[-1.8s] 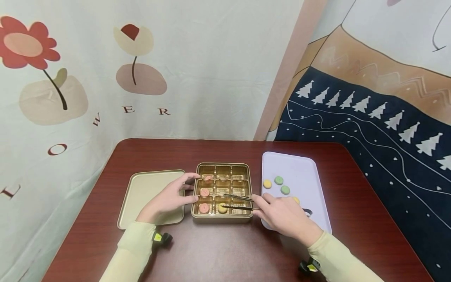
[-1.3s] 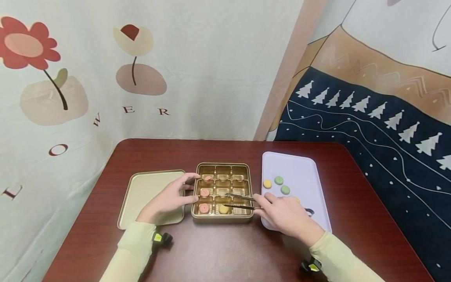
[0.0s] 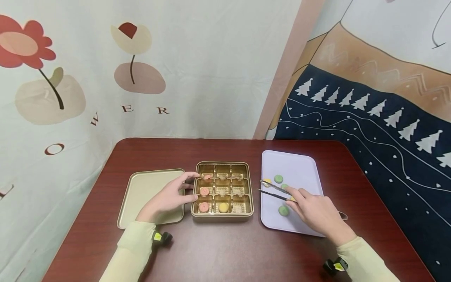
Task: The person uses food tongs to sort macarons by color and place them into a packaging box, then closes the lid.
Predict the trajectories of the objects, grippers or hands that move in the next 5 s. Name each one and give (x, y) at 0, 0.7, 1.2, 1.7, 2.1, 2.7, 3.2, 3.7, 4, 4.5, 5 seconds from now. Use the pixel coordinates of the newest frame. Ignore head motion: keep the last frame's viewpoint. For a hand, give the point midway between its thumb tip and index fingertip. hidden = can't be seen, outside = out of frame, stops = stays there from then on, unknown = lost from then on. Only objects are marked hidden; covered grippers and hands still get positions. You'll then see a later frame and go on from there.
metal food tongs: (285, 195) (291, 192) (289, 192) (289, 191) (288, 191) (289, 191) (292, 185) (282, 184) (267, 186) (247, 188) (247, 188)
yellow macaron: (266, 182) (266, 182) (266, 182) (267, 182) (267, 183) (267, 182) (270, 175) (260, 174) (244, 179) (224, 184) (224, 191)
right hand: (281, 198) (286, 194) (285, 194) (284, 193) (283, 194) (284, 194) (286, 189) (277, 187) (263, 189) (243, 190) (244, 190)

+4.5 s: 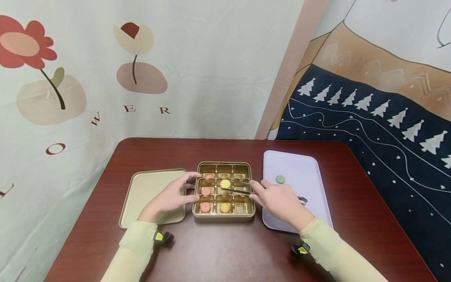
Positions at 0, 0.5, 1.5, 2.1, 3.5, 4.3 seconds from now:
metal food tongs: (248, 188) (249, 188) (273, 188) (301, 194) (320, 212) (320, 210)
right hand: (245, 190) (246, 190) (268, 190) (297, 197) (315, 216) (315, 213)

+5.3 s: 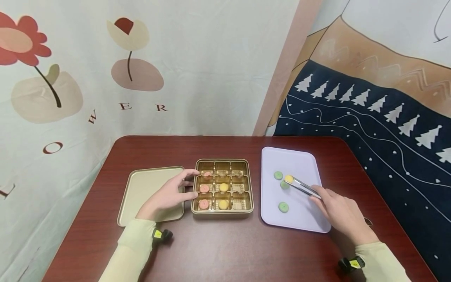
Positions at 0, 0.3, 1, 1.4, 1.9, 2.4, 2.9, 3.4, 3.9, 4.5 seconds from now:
metal food tongs: (311, 192) (297, 185) (253, 174) (246, 170) (246, 170) (251, 172) (274, 174) (291, 181) (303, 191) (306, 194)
yellow macaron: (288, 179) (275, 174) (232, 167) (224, 164) (221, 172) stops
right hand: (306, 195) (292, 189) (249, 175) (242, 172) (242, 171) (247, 172) (268, 177) (287, 183) (298, 193) (300, 196)

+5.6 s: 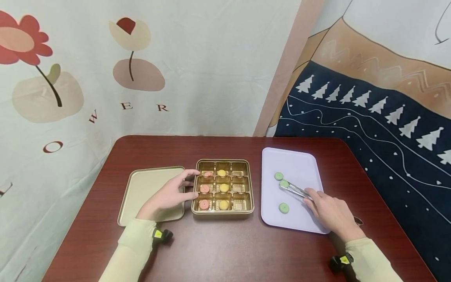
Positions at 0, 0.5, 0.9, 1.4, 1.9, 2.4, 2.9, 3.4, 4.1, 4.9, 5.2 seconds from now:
metal food tongs: (304, 194) (301, 186) (291, 186) (274, 199) (267, 206) (268, 205) (275, 199) (284, 192) (300, 186) stops
green macaron: (284, 184) (279, 175) (270, 177) (251, 191) (242, 200) (241, 208) stops
right hand: (300, 197) (296, 189) (286, 190) (268, 200) (262, 207) (263, 206) (270, 200) (280, 195) (295, 189) stops

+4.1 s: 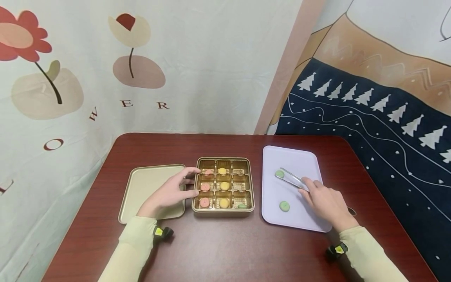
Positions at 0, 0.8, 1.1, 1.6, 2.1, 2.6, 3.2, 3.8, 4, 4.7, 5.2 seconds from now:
metal food tongs: (301, 184) (299, 185) (298, 185) (298, 185) (298, 182) (291, 179) (269, 187) (267, 186) (268, 186) (269, 188) (283, 195)
green macaron: (280, 174) (279, 174) (278, 174) (278, 174) (277, 170) (270, 168) (245, 178) (236, 185) stops
right hand: (296, 187) (294, 188) (293, 187) (293, 188) (293, 184) (287, 183) (264, 189) (262, 189) (263, 189) (265, 191) (279, 198)

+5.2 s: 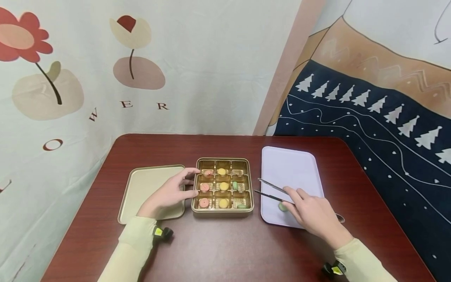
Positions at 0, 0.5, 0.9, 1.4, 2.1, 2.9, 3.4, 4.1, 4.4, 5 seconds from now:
metal food tongs: (282, 195) (296, 204) (305, 214) (307, 217) (307, 216) (300, 189) (279, 178) (263, 172) stops
green macaron: (283, 207) (283, 207) (283, 207) (284, 205) (283, 204) (277, 177) (257, 168) (239, 171) stops
right hand: (278, 198) (292, 207) (301, 217) (302, 221) (301, 219) (295, 193) (274, 181) (257, 174) stops

